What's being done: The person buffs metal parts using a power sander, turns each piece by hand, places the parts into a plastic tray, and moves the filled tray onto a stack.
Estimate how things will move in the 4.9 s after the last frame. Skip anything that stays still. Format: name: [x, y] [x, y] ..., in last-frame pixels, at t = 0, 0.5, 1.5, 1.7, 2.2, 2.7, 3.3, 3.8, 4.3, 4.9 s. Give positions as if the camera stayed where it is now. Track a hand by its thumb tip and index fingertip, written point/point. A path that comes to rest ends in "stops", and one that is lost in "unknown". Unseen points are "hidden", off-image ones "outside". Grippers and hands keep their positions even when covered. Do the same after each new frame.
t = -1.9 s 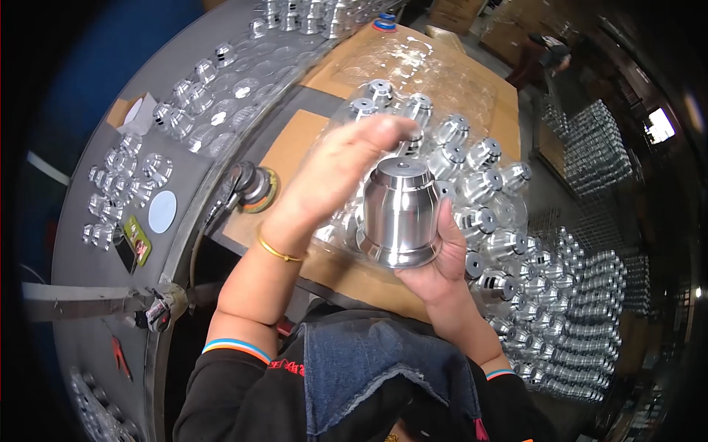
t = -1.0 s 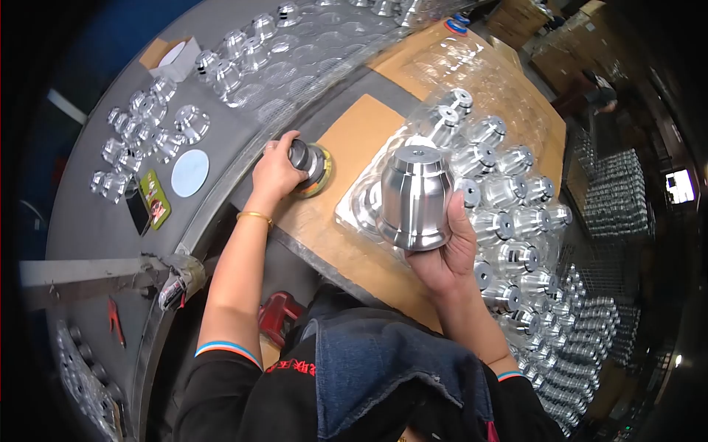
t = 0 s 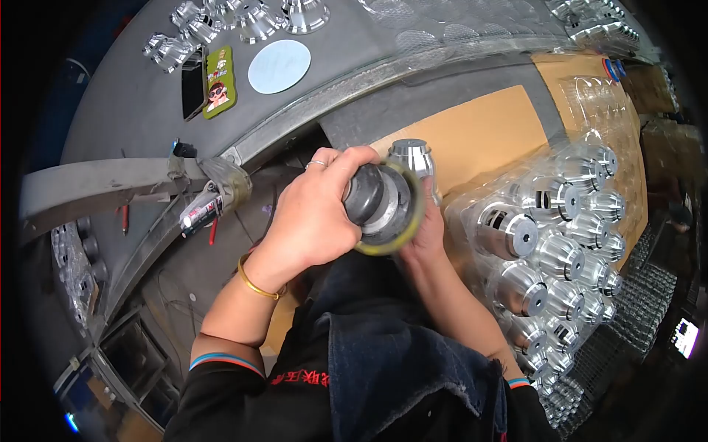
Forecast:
power sander with yellow pad: [378, 202] [366, 181] [380, 194] [363, 172] [364, 168] [374, 195] [380, 180] [357, 158] [361, 161] [364, 168]
shiny metal cup-shaped part: [413, 166] [422, 176] [420, 167] [422, 179] [423, 178] [410, 158] [420, 159] [413, 175] [412, 172] [412, 179]
left hand: [346, 215]/[373, 163] [341, 194]/[361, 144] [342, 196]/[376, 148] [326, 181]/[356, 135] [328, 178]/[358, 130] [332, 198]/[372, 148] [341, 187]/[378, 142] [331, 168]/[345, 122] [332, 180]/[352, 136] [330, 192]/[358, 149]
right hand: [428, 177]/[396, 164] [448, 181]/[424, 164] [426, 179]/[403, 164] [445, 184]/[424, 165] [448, 184]/[426, 165] [410, 178]/[389, 159] [432, 167]/[405, 151] [445, 174]/[422, 158] [443, 169]/[418, 153] [430, 163]/[407, 151]

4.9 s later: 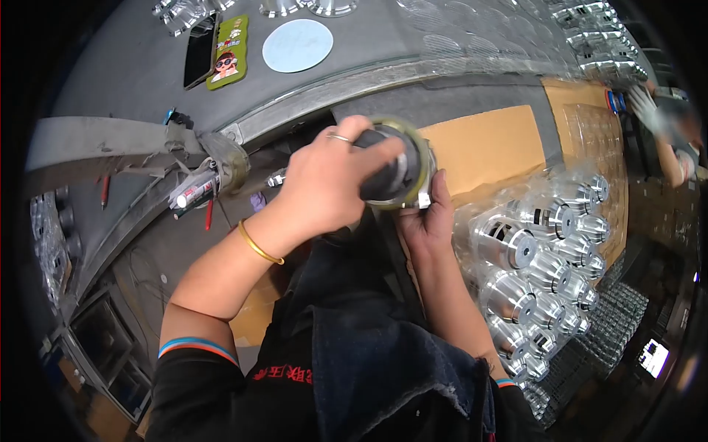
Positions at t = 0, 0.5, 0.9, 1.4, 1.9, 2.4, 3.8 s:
power sander with yellow pad: [388, 166] [380, 170] [380, 162] [369, 153] [437, 151] [450, 147] [451, 134]
shiny metal cup-shaped part: [425, 182] [425, 174] [417, 173] [464, 175] [596, 293] [622, 393] [574, 370]
left hand: [349, 187]/[388, 147] [342, 184]/[379, 143] [340, 185]/[380, 146] [348, 167]/[382, 124] [447, 160]/[489, 136] [505, 171]/[553, 139] [568, 375]/[588, 365]
right hand: [445, 170]/[423, 154] [449, 171]/[426, 151] [437, 164]/[414, 150] [524, 182]/[504, 153] [619, 321]/[626, 290] [613, 413]/[632, 391] [523, 431]/[528, 430]

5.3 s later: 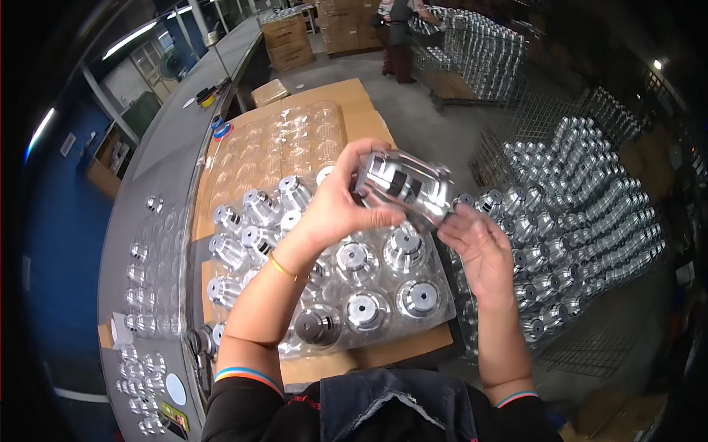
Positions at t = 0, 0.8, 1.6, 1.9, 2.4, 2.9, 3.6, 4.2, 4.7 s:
power sander with yellow pad: [206, 340] [206, 340] [206, 340] [206, 340] [206, 340] [208, 340] [192, 399] [219, 394] [221, 393]
shiny metal cup-shaped part: [405, 188] [337, 271] [323, 294] [322, 304] [294, 303] [258, 312] [215, 368] [230, 364] [233, 359]
left hand: [403, 221]/[385, 150] [287, 356]/[267, 254] [248, 348]/[257, 264] [247, 337]/[268, 276] [196, 311]/[176, 289] [202, 343]/[180, 322] [188, 419]/[161, 403] [205, 413]/[187, 393] [207, 413]/[191, 393]
right hand: [471, 223]/[460, 207] [355, 329]/[334, 292] [315, 317]/[288, 286] [315, 306]/[284, 295] [274, 303]/[247, 301] [228, 315]/[216, 312] [192, 371]/[191, 370] [213, 376]/[214, 376] [215, 362]/[213, 367]

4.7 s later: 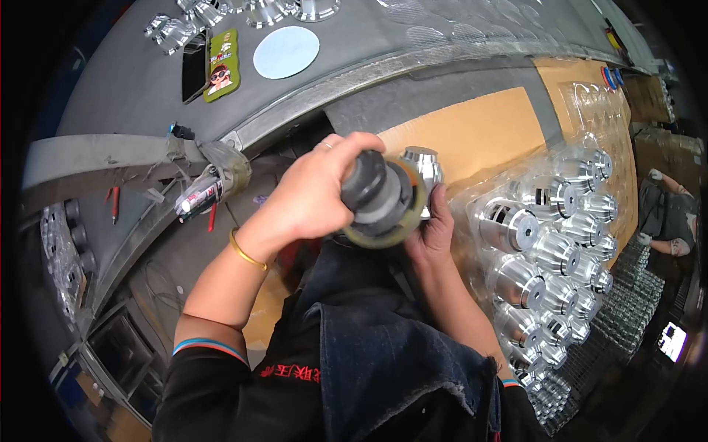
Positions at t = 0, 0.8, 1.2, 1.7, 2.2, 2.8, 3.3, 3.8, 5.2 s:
power sander with yellow pad: [379, 196] [370, 195] [358, 187] [375, 188] [368, 173] [361, 167] [360, 184] [414, 134] [416, 133]
shiny metal cup-shaped part: [421, 175] [405, 167] [402, 173] [424, 185] [427, 189] [419, 185] [419, 181] [495, 254] [617, 425]
left hand: [340, 205]/[371, 153] [330, 203]/[363, 148] [337, 207]/[374, 145] [356, 207]/[396, 147] [342, 189]/[372, 133] [327, 182]/[352, 128] [340, 213]/[371, 145] [413, 161]/[427, 106] [596, 409]/[648, 310]
right hand: [447, 185]/[423, 167] [419, 182]/[394, 166] [409, 176]/[394, 170] [446, 186]/[420, 167] [455, 191]/[436, 175] [446, 184]/[429, 170] [432, 177]/[418, 166] [522, 243]/[498, 213] [583, 422]/[624, 387]

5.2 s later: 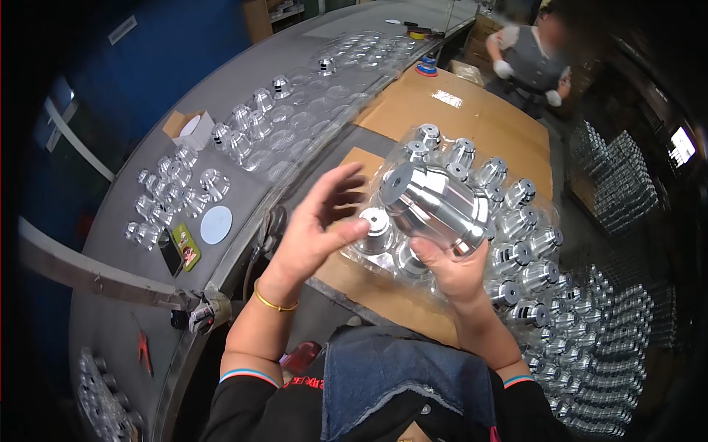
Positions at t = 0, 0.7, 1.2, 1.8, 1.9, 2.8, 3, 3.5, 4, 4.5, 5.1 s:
shiny metal cup-shaped part: [543, 240] [543, 240] [543, 240] [543, 240] [543, 240] [543, 240] [543, 240] [543, 240] [538, 243] [526, 236] [528, 231]
shiny metal cup-shaped part: [435, 208] [416, 204] [423, 199] [473, 207] [487, 217] [563, 205] [565, 209] [568, 205] [559, 211] [553, 223] [552, 229]
left hand: [369, 225]/[357, 165] [406, 228]/[393, 159] [402, 221]/[399, 155] [456, 224]/[453, 167] [470, 240]/[470, 175] [560, 213]/[561, 189] [562, 217]/[565, 198] [537, 178]/[542, 158] [388, 170]/[385, 173] [386, 169]/[390, 178] [385, 162]/[386, 164]
right hand: [415, 246]/[428, 196] [472, 223]/[445, 206] [442, 248]/[439, 222] [464, 258]/[468, 243] [479, 261]/[482, 242] [562, 322]/[568, 315] [558, 313]/[561, 307] [548, 298]/[555, 289] [546, 285]/[543, 282] [536, 290]/[533, 288] [537, 294]/[534, 294]

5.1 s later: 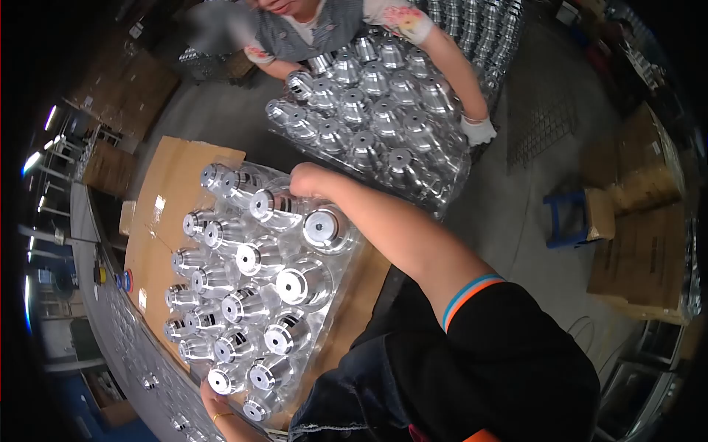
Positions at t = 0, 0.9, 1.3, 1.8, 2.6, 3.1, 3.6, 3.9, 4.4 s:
shiny metal cup-shaped part: [237, 186] [248, 177] [271, 165] [415, 74] [478, 107] [466, 129] [467, 153] [463, 146] hidden
shiny metal cup-shaped part: [216, 177] [230, 157] [239, 146] [396, 44] [453, 53] [451, 77] [466, 110] [466, 110] hidden
clear plastic tray of metal parts: [252, 282] [254, 278] [255, 277] [320, 173] [392, 123] [398, 137] [395, 152] [402, 142] [388, 128]
left hand: [209, 372]/[211, 368] [191, 371]/[191, 369] [178, 362]/[171, 360] [179, 212]/[178, 201] [323, 85]/[320, 83] [332, 91]/[328, 91] [313, 67]/[308, 64] [242, 108]/[239, 95] [189, 383]/[181, 377]
right hand: [294, 192]/[297, 191] [304, 192]/[300, 187] [335, 189]/[327, 183] [487, 129]/[469, 105] [491, 147]/[494, 136] [468, 166]/[474, 159] [464, 175]/[462, 174] [459, 173]/[458, 174] [442, 128]/[446, 120]

